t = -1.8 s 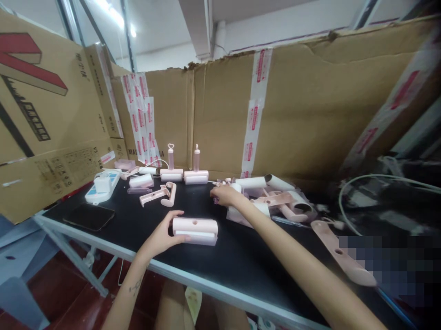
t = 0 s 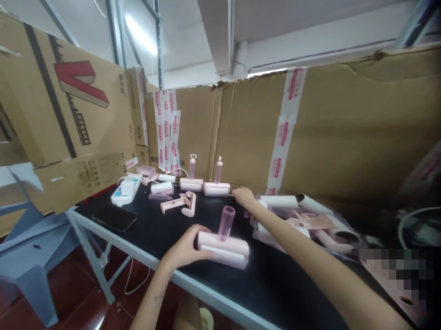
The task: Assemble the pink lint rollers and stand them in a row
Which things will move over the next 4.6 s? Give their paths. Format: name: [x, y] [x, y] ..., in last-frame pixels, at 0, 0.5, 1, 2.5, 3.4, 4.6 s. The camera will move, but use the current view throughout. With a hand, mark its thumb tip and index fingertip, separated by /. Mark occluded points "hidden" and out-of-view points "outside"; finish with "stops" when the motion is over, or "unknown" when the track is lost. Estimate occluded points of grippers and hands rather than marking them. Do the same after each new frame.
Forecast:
pink lint roller head with cover: [223, 249] [226, 250] [228, 251] [230, 202] [248, 197] [248, 197]
translucent pink handle tube: [226, 223] [225, 225] [229, 224] [230, 182] [244, 180] [244, 180]
pink heart-loop handle cap: hidden [229, 205] [241, 204] [235, 170] [240, 167] [240, 167]
white adhesive roll: [265, 227] [265, 227] [265, 227] [283, 235] [257, 253] [247, 242]
round pink end cap: hidden hidden hidden hidden [283, 241] [259, 226]
left hand: [215, 257]/[209, 232] [214, 257]/[209, 232] [216, 258]/[209, 233] [224, 204]/[215, 191] [268, 275]/[263, 232] [260, 253]/[241, 211]
right hand: [224, 191]/[221, 189] [233, 205]/[219, 200] [234, 210]/[237, 208] [297, 245]/[287, 228] [285, 232]/[269, 219] [271, 234]/[253, 220]

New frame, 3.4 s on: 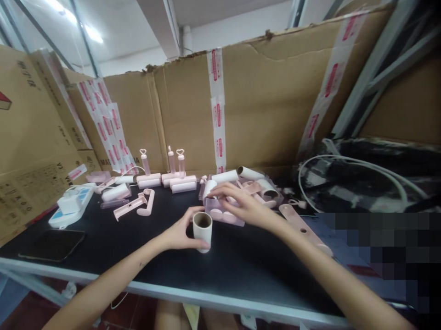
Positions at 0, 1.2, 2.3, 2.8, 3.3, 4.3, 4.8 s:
white adhesive roll: [203, 231] [195, 223] [194, 222] [184, 212] [182, 208] [187, 196] [193, 184]
round pink end cap: [216, 214] [193, 208] [192, 207] [172, 209] [167, 206] [172, 184] [177, 173]
round pink end cap: [229, 217] [229, 217] [229, 217] [196, 211] [196, 209] hidden hidden
pink roller bracket: [147, 202] [147, 202] [147, 202] [147, 202] [147, 202] [158, 191] [164, 185]
left hand: [207, 250]/[206, 210] [203, 231]/[187, 196] [198, 226]/[195, 201] [192, 224]/[180, 208] [189, 219]/[170, 201] [158, 185]/[164, 176] [162, 192]/[161, 180]
right hand: [217, 206]/[206, 198] [202, 214]/[190, 203] [218, 209]/[220, 207] [197, 204]/[188, 204] [199, 206]/[195, 204] [202, 202]/[195, 200] [212, 189]/[205, 187]

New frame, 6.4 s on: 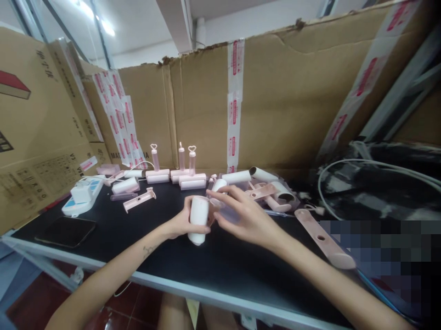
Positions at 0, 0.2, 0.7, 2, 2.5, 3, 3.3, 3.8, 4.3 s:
white adhesive roll: [199, 219] [198, 223] [201, 220] [192, 204] [228, 196] [225, 208] [215, 240] [225, 207] [220, 240]
pink roller bracket: [208, 215] [208, 231] [209, 229] [204, 204] [227, 183] [223, 195] [210, 227] [227, 194] [213, 226]
left hand: [212, 230]/[204, 200] [205, 235]/[206, 209] [203, 240]/[208, 213] [199, 219]/[196, 192] [197, 202]/[186, 176] [202, 221]/[196, 189] [192, 212]/[194, 200] [200, 220]/[199, 198] unknown
right hand: [218, 213]/[207, 193] [223, 220]/[208, 201] [219, 227]/[217, 223] [219, 216]/[218, 179] [232, 190]/[227, 181] [227, 195]/[219, 190] [213, 223]/[203, 218] [229, 192]/[223, 186] [219, 224]/[211, 217]

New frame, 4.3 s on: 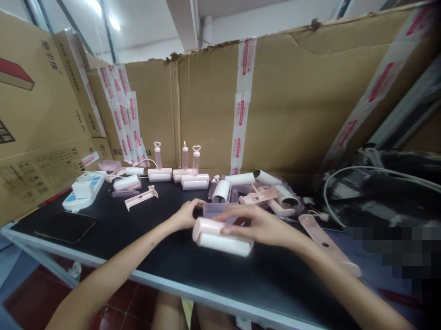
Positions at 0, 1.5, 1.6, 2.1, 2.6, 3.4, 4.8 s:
white adhesive roll: [225, 243] [219, 227] [219, 227] [219, 227] [219, 230] [226, 244] [218, 249]
pink roller bracket: [218, 228] [219, 216] [219, 216] [219, 216] [218, 220] [225, 233] [215, 240]
translucent purple roller cover: hidden [220, 231] [220, 231] [220, 231] [219, 235] [225, 249] [219, 253]
pink roller bracket: [141, 197] [152, 196] [156, 197] [196, 199] [200, 195] stops
translucent pink handle tube: hidden hidden hidden [259, 190] [245, 191] [233, 208] [227, 216]
right hand: [224, 227]/[215, 218] [255, 209]/[244, 202] [254, 205]/[246, 203] [252, 195]/[248, 189] [246, 196]/[227, 192] [228, 224]/[223, 220] [211, 215]/[222, 224]

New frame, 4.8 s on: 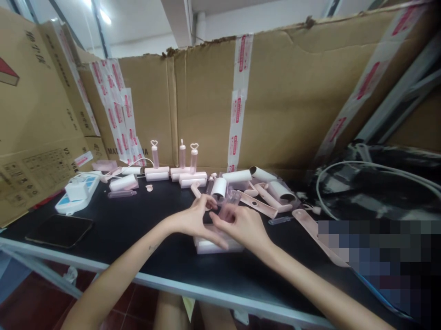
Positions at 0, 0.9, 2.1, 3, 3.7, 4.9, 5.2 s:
white adhesive roll: [218, 246] [219, 244] [220, 244] [220, 244] [218, 246] [170, 188] [185, 191]
pink roller bracket: [215, 237] [221, 232] [221, 233] [221, 234] [222, 236] [173, 181] [175, 181]
translucent purple roller cover: [218, 250] [219, 248] [220, 249] [220, 249] [218, 250] [178, 193] [178, 192]
translucent pink handle tube: [227, 214] [223, 211] [223, 214] [224, 214] [220, 213] [175, 168] [175, 169]
pink heart-loop handle cap: hidden hidden [215, 198] [221, 196] [227, 189] [174, 156] [201, 169]
white adhesive roll: [219, 189] [219, 189] [219, 189] [219, 189] [219, 189] [232, 207] [239, 215]
translucent purple roller cover: hidden hidden hidden hidden hidden [227, 212] [234, 220]
left hand: [223, 243]/[218, 204] [227, 228]/[228, 216] [228, 228]/[225, 219] [228, 227]/[225, 224] [229, 227]/[228, 222] [189, 178]/[175, 159] [196, 185]/[196, 171]
right hand: [211, 213]/[222, 221] [207, 172]/[214, 174] [221, 195]/[230, 203] [220, 196]/[223, 201] [212, 191]/[203, 204] [244, 218]/[236, 209] [237, 209]/[230, 198]

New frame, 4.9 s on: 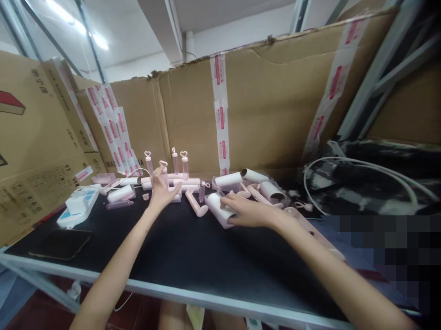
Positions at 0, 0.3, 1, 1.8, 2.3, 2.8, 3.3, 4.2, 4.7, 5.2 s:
white adhesive roll: [162, 196] [176, 198] [170, 197] stops
pink heart-loop handle cap: [163, 166] [188, 176] [164, 167] [164, 163] stops
white adhesive roll: [220, 210] [227, 217] [233, 208] [215, 225] [210, 219] [204, 208] [189, 194] [201, 198] [220, 181] [226, 180]
translucent purple roller cover: [216, 215] [222, 223] [220, 207] [221, 213] stops
round pink end cap: hidden hidden hidden hidden [206, 200] [197, 191] [173, 188] [191, 189] [202, 190] [208, 191]
round pink end cap: hidden hidden hidden [230, 219] [225, 216] [219, 212] [214, 209] [207, 202] [238, 173] [243, 171]
left hand: [180, 185]/[165, 168] [186, 191]/[184, 178] [168, 195]/[159, 176] [223, 237]/[218, 211] [219, 227]/[209, 198] [211, 214]/[200, 189] [188, 187]/[184, 185] [194, 193]/[203, 190] [205, 214]/[200, 194] unknown
right hand: [232, 220]/[225, 212] [225, 212]/[219, 201] [231, 200]/[233, 192] [221, 204]/[219, 202] [214, 205]/[202, 195] [223, 204]/[215, 201] [215, 202]/[215, 200] [209, 201]/[204, 194] [226, 182]/[233, 166] [233, 176]/[238, 165]

